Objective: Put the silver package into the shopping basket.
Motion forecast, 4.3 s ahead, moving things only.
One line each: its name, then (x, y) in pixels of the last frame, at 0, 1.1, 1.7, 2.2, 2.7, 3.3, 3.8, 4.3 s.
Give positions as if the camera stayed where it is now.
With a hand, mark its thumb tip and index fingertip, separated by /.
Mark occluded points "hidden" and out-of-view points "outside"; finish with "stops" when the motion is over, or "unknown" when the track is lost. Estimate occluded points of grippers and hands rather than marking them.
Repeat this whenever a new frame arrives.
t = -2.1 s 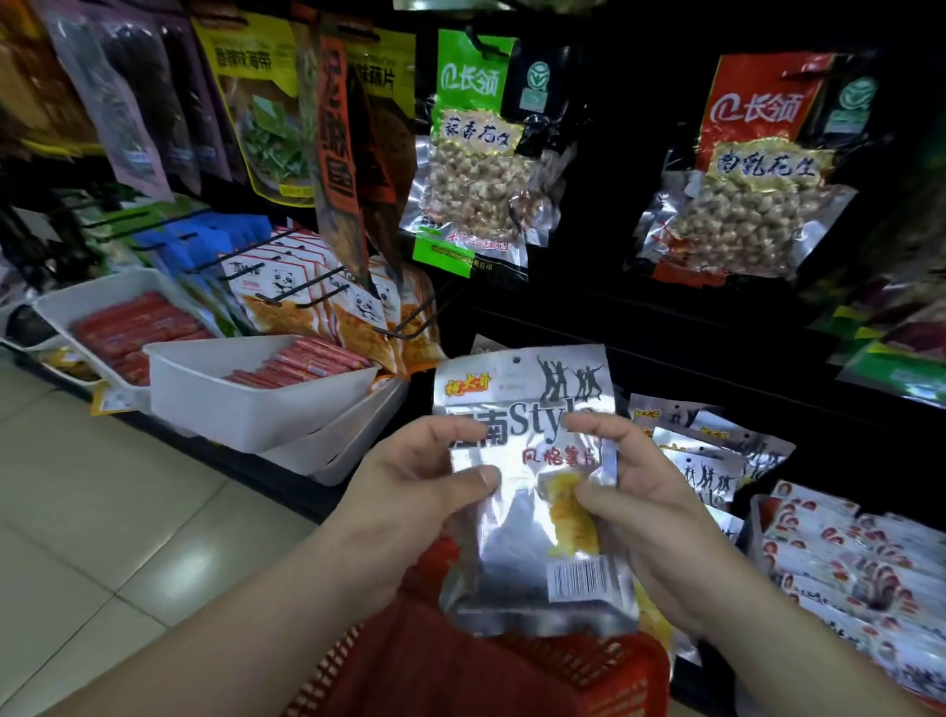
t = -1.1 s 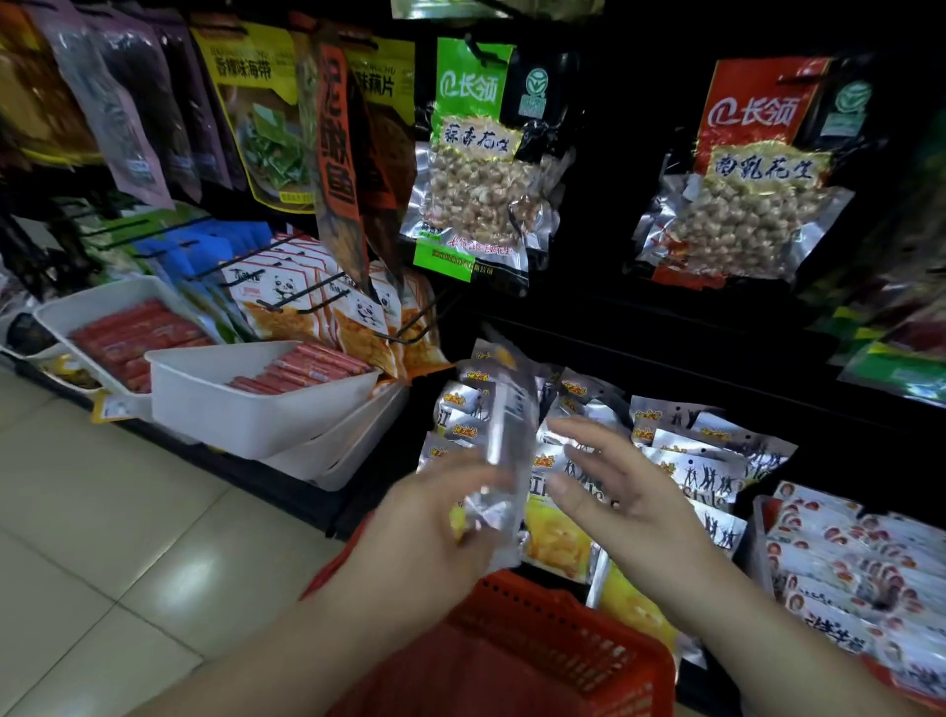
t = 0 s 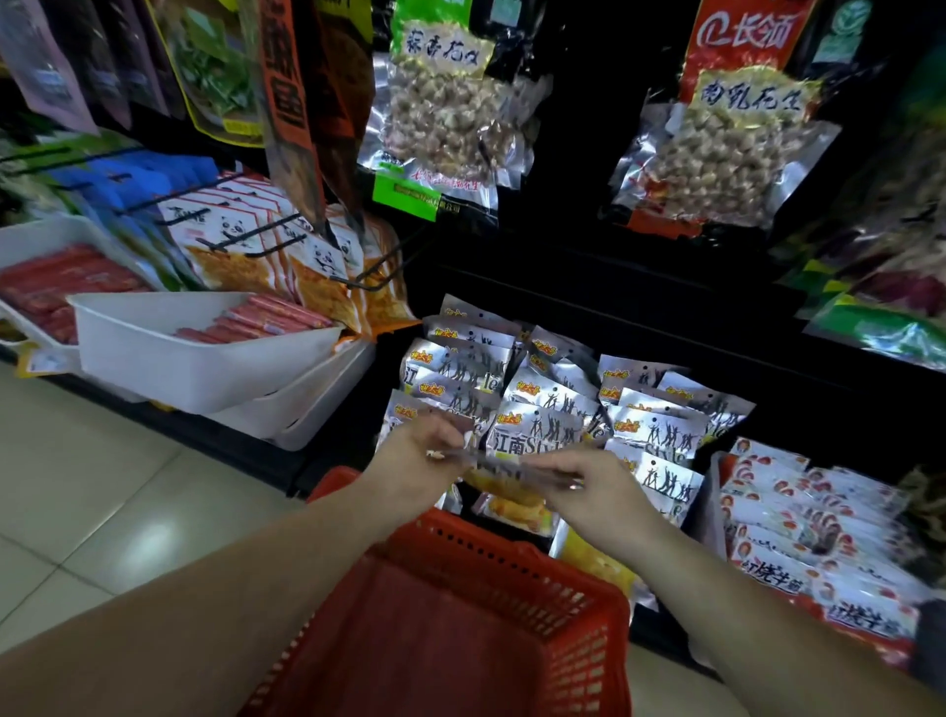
silver and yellow snack package: (506, 476) (505, 524) stops
silver and yellow snack package: (526, 444) (521, 451) (553, 387) (468, 464) (473, 360) (483, 361) (491, 356) (477, 344)
left hand: (462, 459)/(458, 450) (468, 459)/(490, 458) (493, 418)/(507, 406) (464, 443)/(468, 426) (450, 394)/(464, 362) (442, 397)/(428, 308) (457, 408)/(446, 332) (445, 405)/(441, 340)
right hand: (529, 475)/(514, 461) (540, 433)/(549, 407) (580, 383)/(596, 380) (563, 384)/(606, 399) (512, 431)/(505, 393) (530, 391)/(573, 308) (517, 424)/(552, 326) (518, 445)/(525, 358)

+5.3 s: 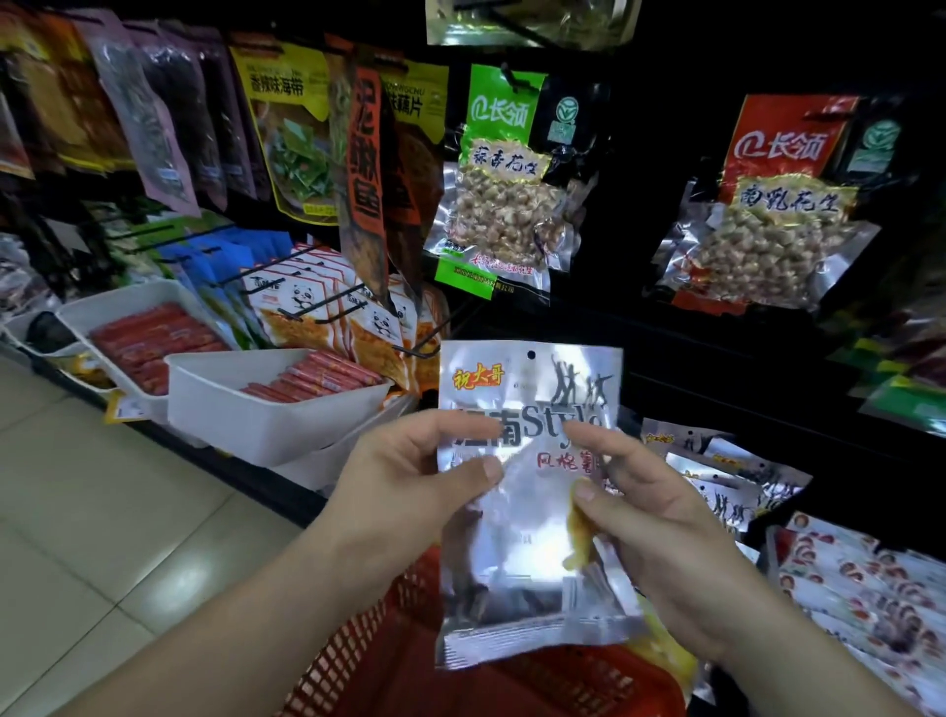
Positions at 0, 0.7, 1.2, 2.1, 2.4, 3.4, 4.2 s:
silver and yellow snack package: (532, 500) (560, 461) (573, 488) (535, 552) (549, 572) stops
silver and yellow snack package: hidden hidden hidden (572, 491) (572, 491) (593, 434) (504, 499)
left hand: (493, 459)/(497, 427) (512, 499)/(515, 453) (535, 560)/(577, 526) (507, 535)/(519, 490) (497, 519)/(524, 505) (531, 486)/(555, 471) (494, 469)/(489, 440)
right hand: (572, 500)/(560, 436) (560, 539)/(573, 419) (582, 459)/(616, 378) (565, 560)/(556, 562) (578, 525)/(576, 534) (623, 439)/(632, 429) (552, 519)/(553, 464)

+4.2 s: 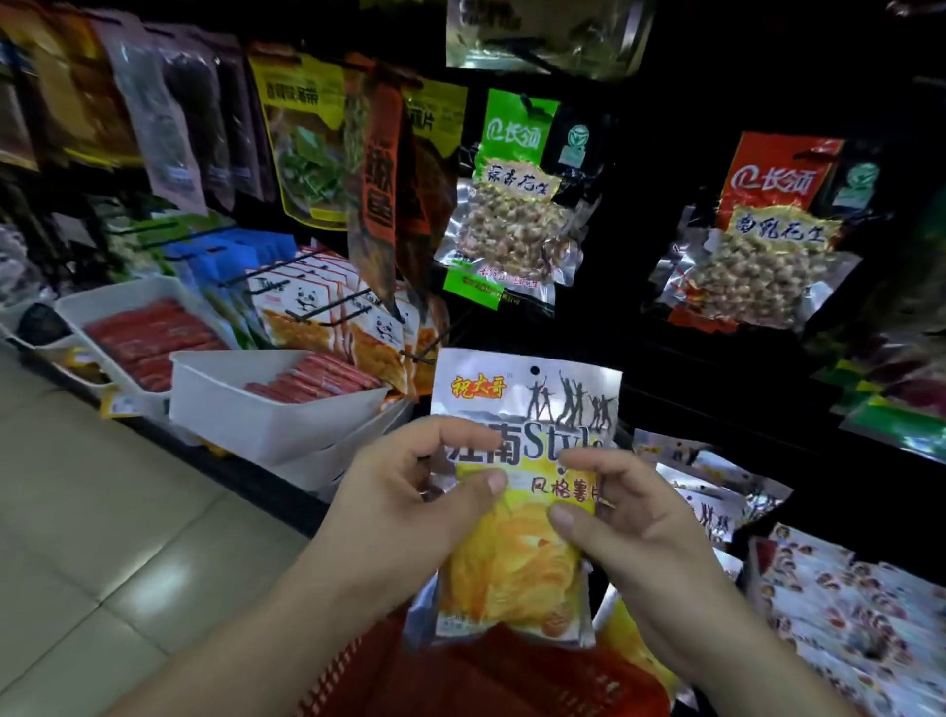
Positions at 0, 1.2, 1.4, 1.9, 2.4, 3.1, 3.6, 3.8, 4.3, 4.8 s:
silver and yellow snack package: (517, 500) (567, 449) (575, 448) (542, 447) (551, 463) (536, 519) (562, 510) (546, 481) (534, 469) (593, 551)
left hand: (505, 472)/(502, 444) (526, 502)/(492, 394) (536, 542)/(535, 433) (521, 509)/(511, 436) (593, 599)/(614, 581) (505, 490)/(501, 432) (483, 511)/(495, 503) (462, 496)/(489, 479) (568, 528)/(545, 486) (538, 552)/(507, 505)
right hand: (558, 520)/(559, 469) (565, 518)/(602, 421) (583, 504)/(599, 430) (553, 535)/(568, 452) (560, 487)/(561, 440) (557, 514)/(567, 449) (581, 493)/(597, 434) (572, 541)/(576, 452) (568, 567)/(557, 486) (611, 546)/(667, 435)

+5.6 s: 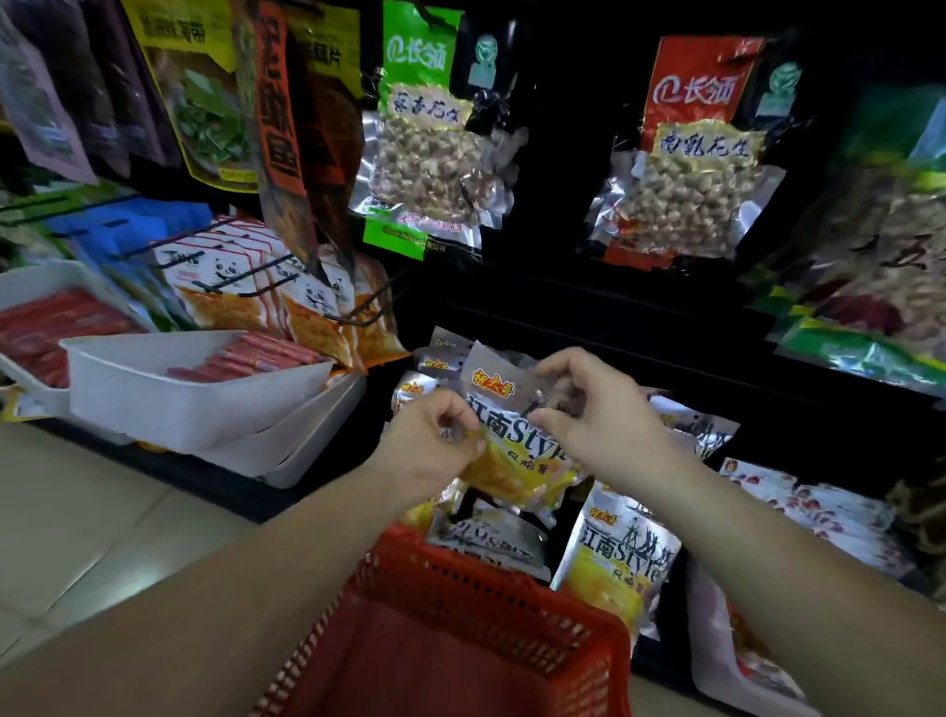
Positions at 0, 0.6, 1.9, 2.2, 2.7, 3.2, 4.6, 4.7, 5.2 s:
silver and yellow snack package: (510, 432) (500, 498) (518, 501) stops
silver and yellow snack package: hidden (523, 432) (542, 430) (538, 442) (543, 438) (513, 417) (481, 548) (491, 536) (443, 651)
left hand: (479, 440)/(472, 437) (465, 479)/(484, 465) (480, 481)/(491, 471) (505, 497)/(490, 496) (464, 502)/(493, 489) (479, 433)/(474, 420) (448, 452)/(437, 438) (446, 472)/(440, 449) (383, 601)/(393, 558)
right hand: (530, 408)/(536, 385) (515, 508)/(506, 512) (576, 407)/(572, 403) (563, 416)/(566, 422) (576, 410)/(572, 410) (565, 374)/(568, 378) (487, 508)/(482, 513) (484, 519)/(481, 526) (440, 634)/(433, 652)

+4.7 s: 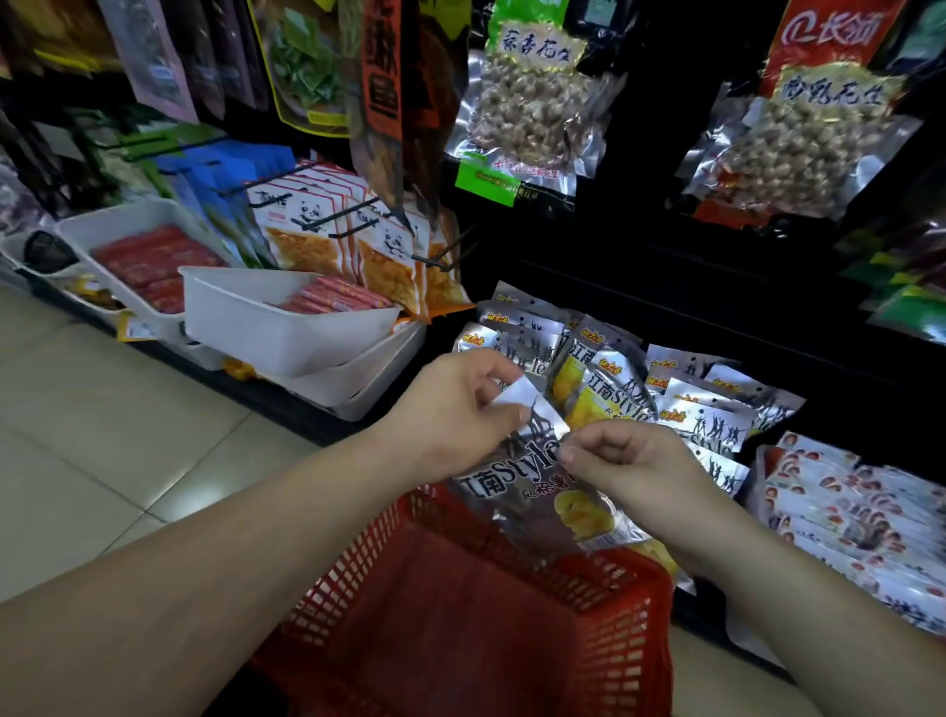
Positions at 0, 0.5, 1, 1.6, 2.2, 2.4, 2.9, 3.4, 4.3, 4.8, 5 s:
silver and yellow snack package: (544, 480) (483, 582) stops
silver and yellow snack package: (606, 393) (606, 393) (606, 393) (601, 401) (585, 385) (578, 372) (549, 407) (558, 394) (575, 347) (575, 384) (556, 385)
left hand: (528, 406)/(523, 385) (454, 519)/(461, 485) (495, 478)/(503, 466) (545, 407)/(555, 394) (540, 393)/(557, 390) (555, 381)/(562, 367) (536, 363)/(532, 333) (528, 362)/(545, 325) (554, 413)/(580, 383) (525, 366)/(515, 348) (518, 366)/(512, 330)
right hand: (561, 452)/(557, 458) (496, 558)/(489, 572) (539, 496)/(542, 514) (609, 394)/(630, 370) (618, 364)/(633, 358) (605, 351)/(647, 337) (577, 400)/(591, 376) (576, 408)/(582, 335) (574, 388)/(578, 322) (596, 398)/(596, 342) (579, 405)/(589, 338)

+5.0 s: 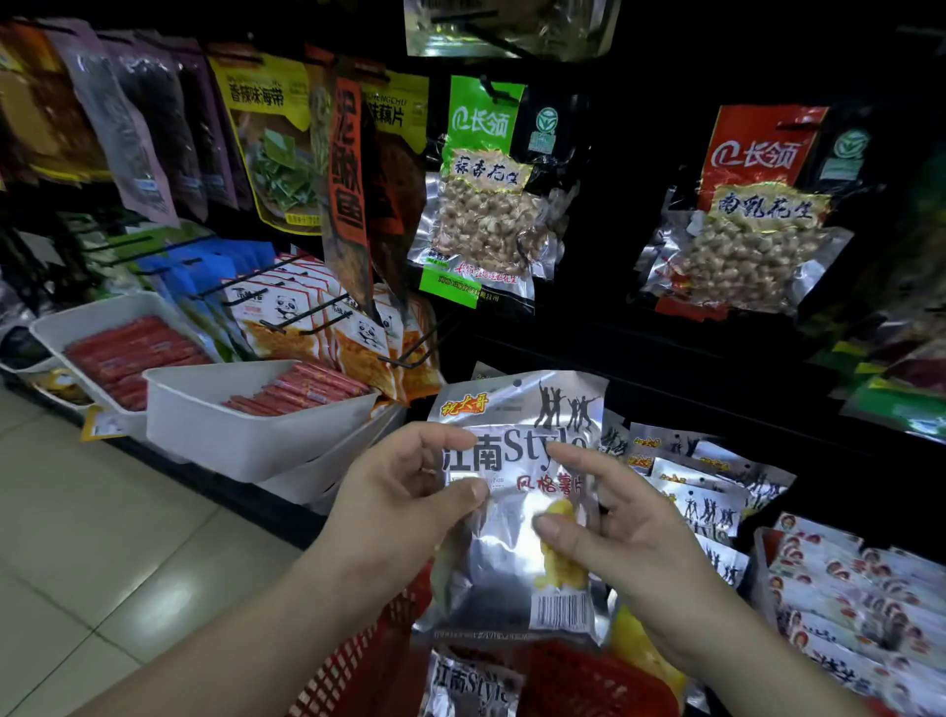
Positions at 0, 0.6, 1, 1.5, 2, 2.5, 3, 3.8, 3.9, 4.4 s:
silver and yellow snack package: (563, 546) (563, 546) (563, 546) (563, 546) (563, 546) (594, 543) (589, 548) (558, 524) stops
silver and yellow snack package: (520, 506) (513, 484) (530, 504) (582, 577) (551, 491) (599, 451) (602, 480) (558, 501) (562, 500) (565, 470)
left hand: (480, 483)/(473, 445) (498, 508)/(491, 432) (525, 561)/(561, 529) (518, 525)/(512, 489) (544, 460)/(557, 447) (597, 566)/(580, 534) (582, 589)/(582, 569) (530, 502)/(545, 501) (520, 487)/(538, 482) (530, 474)/(552, 465)
right hand: (546, 529)/(553, 452) (532, 561)/(547, 447) (535, 508)/(528, 446) (618, 523)/(591, 470) (548, 453)/(564, 400) (612, 456)/(637, 461) (619, 473)/(621, 482) (570, 515)/(562, 504) (571, 515)/(562, 502) (591, 482)/(584, 468)

